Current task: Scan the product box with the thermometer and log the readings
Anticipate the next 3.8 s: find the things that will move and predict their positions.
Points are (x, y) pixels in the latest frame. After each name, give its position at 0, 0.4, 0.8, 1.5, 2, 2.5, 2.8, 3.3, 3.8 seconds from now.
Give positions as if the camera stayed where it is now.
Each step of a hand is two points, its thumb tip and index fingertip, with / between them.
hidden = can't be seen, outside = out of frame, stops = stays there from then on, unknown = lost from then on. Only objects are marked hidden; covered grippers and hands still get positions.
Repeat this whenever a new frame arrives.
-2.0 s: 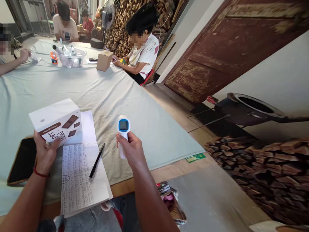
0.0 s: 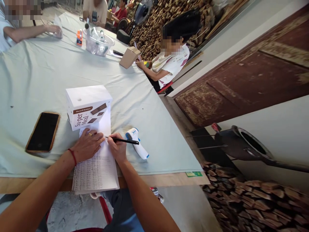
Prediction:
white and blue infrared thermometer: (137, 142) (137, 142) (137, 142) (137, 142) (137, 142) (137, 142) (137, 142) (134, 137) (136, 131)
black pen: (123, 140) (123, 140) (123, 140) (123, 141) (126, 141) (126, 141) (124, 151) stops
left hand: (99, 145)/(105, 140) (100, 145)/(105, 141) (99, 145)/(104, 140) (99, 145)/(104, 141) (100, 144)/(104, 141) (99, 145)/(104, 141) (94, 134)/(97, 130) (90, 120)/(80, 108) (86, 117)/(78, 114)
right hand: (109, 137)/(109, 139) (109, 137)/(109, 139) (109, 137)/(110, 139) (110, 137)/(110, 140) (111, 137)/(111, 140) (112, 136)/(112, 140) (118, 139)/(112, 134) (130, 141)/(134, 135) (128, 136)/(122, 136)

